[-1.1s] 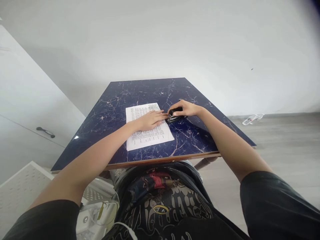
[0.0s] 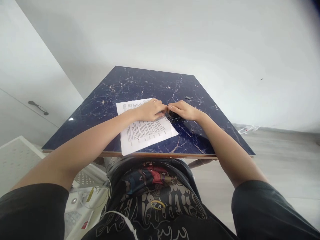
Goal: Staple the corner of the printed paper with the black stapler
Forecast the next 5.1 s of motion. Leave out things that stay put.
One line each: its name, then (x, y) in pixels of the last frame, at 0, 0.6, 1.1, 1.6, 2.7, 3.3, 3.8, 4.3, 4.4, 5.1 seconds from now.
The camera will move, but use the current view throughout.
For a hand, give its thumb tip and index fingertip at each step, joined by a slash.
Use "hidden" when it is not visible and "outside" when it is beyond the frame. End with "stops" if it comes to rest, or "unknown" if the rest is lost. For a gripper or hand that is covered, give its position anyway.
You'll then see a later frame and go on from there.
printed paper sheets: (145, 126) (145, 131) (143, 132) (143, 133) (146, 131) (143, 130) (149, 122) stops
left hand: (164, 115)/(164, 116) (165, 117)/(166, 119) (166, 120)/(164, 123) (167, 120)/(164, 124) (167, 115)/(167, 115) (170, 133)/(165, 119) (170, 131)/(169, 119) stops
right hand: (168, 107)/(172, 114) (168, 108)/(175, 115) (167, 111)/(177, 116) (167, 110)/(176, 116) (165, 108)/(174, 115) (165, 105)/(177, 111) (167, 104)/(178, 109) (168, 104)/(178, 110) (167, 104)/(176, 110) (167, 106)/(175, 112)

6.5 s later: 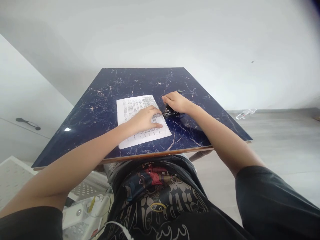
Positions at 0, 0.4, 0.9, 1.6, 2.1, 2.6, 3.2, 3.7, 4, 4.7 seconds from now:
printed paper sheets: (142, 121) (141, 121) (141, 121) (142, 120) (143, 121) (146, 123) (172, 116) (179, 114) (174, 114) (112, 121)
black stapler: (171, 110) (174, 109) (173, 109) (173, 109) (178, 105) (166, 106) (184, 108) (191, 107) (186, 107) (124, 109)
left hand: (163, 126)/(162, 115) (163, 126)/(163, 120) (163, 126)/(164, 120) (160, 121)/(161, 112) (158, 120)/(158, 109) (146, 111)/(146, 110) (135, 104)/(143, 105) (116, 95)/(122, 95) (78, 95)/(79, 91) (72, 95)/(70, 94)
right hand: (163, 97)/(168, 105) (165, 95)/(170, 104) (165, 95)/(170, 104) (165, 95)/(170, 104) (169, 92)/(174, 102) (160, 106)/(167, 104) (175, 109)/(174, 105) (179, 96)/(176, 89) (169, 100)/(166, 92) (112, 102)/(107, 94)

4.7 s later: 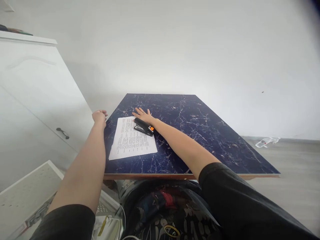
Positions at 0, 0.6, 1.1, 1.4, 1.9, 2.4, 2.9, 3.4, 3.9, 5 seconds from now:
printed paper sheets: (132, 137) (153, 138) (172, 138) stops
black stapler: (144, 127) (164, 132) (179, 131) (178, 129) (172, 126) (172, 126) (172, 125) (172, 125) (170, 116) (174, 123)
left hand: (106, 113)/(106, 112) (114, 114)/(116, 112) (162, 138)/(166, 126) (163, 140)/(166, 126) (163, 132)/(162, 125) (162, 131)/(162, 126) (162, 131)/(162, 126) (163, 126)/(162, 121) (152, 111)/(157, 115) (157, 110)/(157, 109)
right hand: (135, 120)/(132, 114) (158, 133)/(150, 126) (176, 121)/(179, 124) (177, 130)/(177, 128) (173, 124)/(168, 120) (183, 124)/(176, 122) (182, 125)/(174, 123) (176, 129)/(174, 125) (182, 118)/(174, 113) (179, 124)/(180, 123)

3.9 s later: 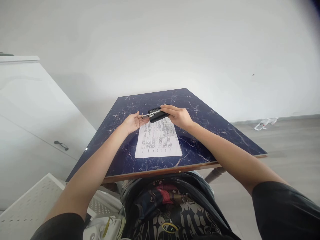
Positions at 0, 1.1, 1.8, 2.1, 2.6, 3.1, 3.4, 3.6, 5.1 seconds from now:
black stapler: (158, 114) (164, 120) stops
strip of staples: hidden (141, 110) (154, 119) (152, 118) (149, 116) (147, 114) (147, 113) (147, 113) hidden
strip of staples: hidden hidden (161, 118) (185, 106) (184, 111) hidden hidden hidden hidden
left hand: (140, 111)/(146, 115) (142, 111)/(143, 109) (159, 121)/(158, 117) (135, 112)/(136, 113) (129, 120)/(131, 119) (146, 116)/(146, 115) (148, 114)/(148, 115) (147, 114)/(147, 114) (151, 127)/(145, 123)
right hand: (168, 114)/(160, 111) (167, 120)/(169, 119) (161, 119)/(159, 117) (182, 108)/(184, 107) (188, 109)/(187, 110) (172, 112)/(170, 113) (172, 113)/(171, 115) stops

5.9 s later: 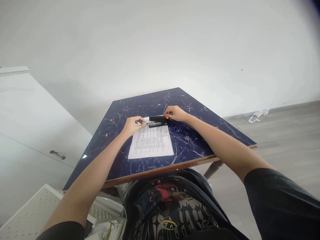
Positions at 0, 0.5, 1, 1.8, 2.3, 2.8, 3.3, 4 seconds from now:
right hand: (165, 115)/(164, 117) (165, 115)/(164, 117) (165, 115)/(164, 117) (165, 115)/(164, 117) (166, 115)/(164, 117) (166, 115)/(164, 117) (166, 115)/(164, 117) (165, 121)/(163, 118)

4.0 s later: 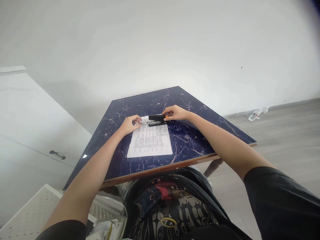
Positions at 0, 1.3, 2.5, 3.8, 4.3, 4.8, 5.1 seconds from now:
printed paper sheets: (150, 135) (152, 137) (142, 122) (143, 122) (143, 123) (145, 129) (145, 129)
black stapler: (158, 120) (158, 120) (169, 116) (166, 120) (166, 123) (168, 120) (168, 120)
left hand: (141, 125)/(141, 122) (143, 121)/(139, 120) (126, 109)/(124, 110) (125, 109)/(124, 110) (126, 110)/(124, 110) (132, 118)/(129, 116) (138, 121)/(137, 116)
right hand: (165, 120)/(162, 117) (155, 121)/(153, 115) (168, 119)/(164, 116) (159, 114)/(165, 122) (158, 117)/(164, 123) (159, 111)/(166, 120) (164, 123)/(166, 121)

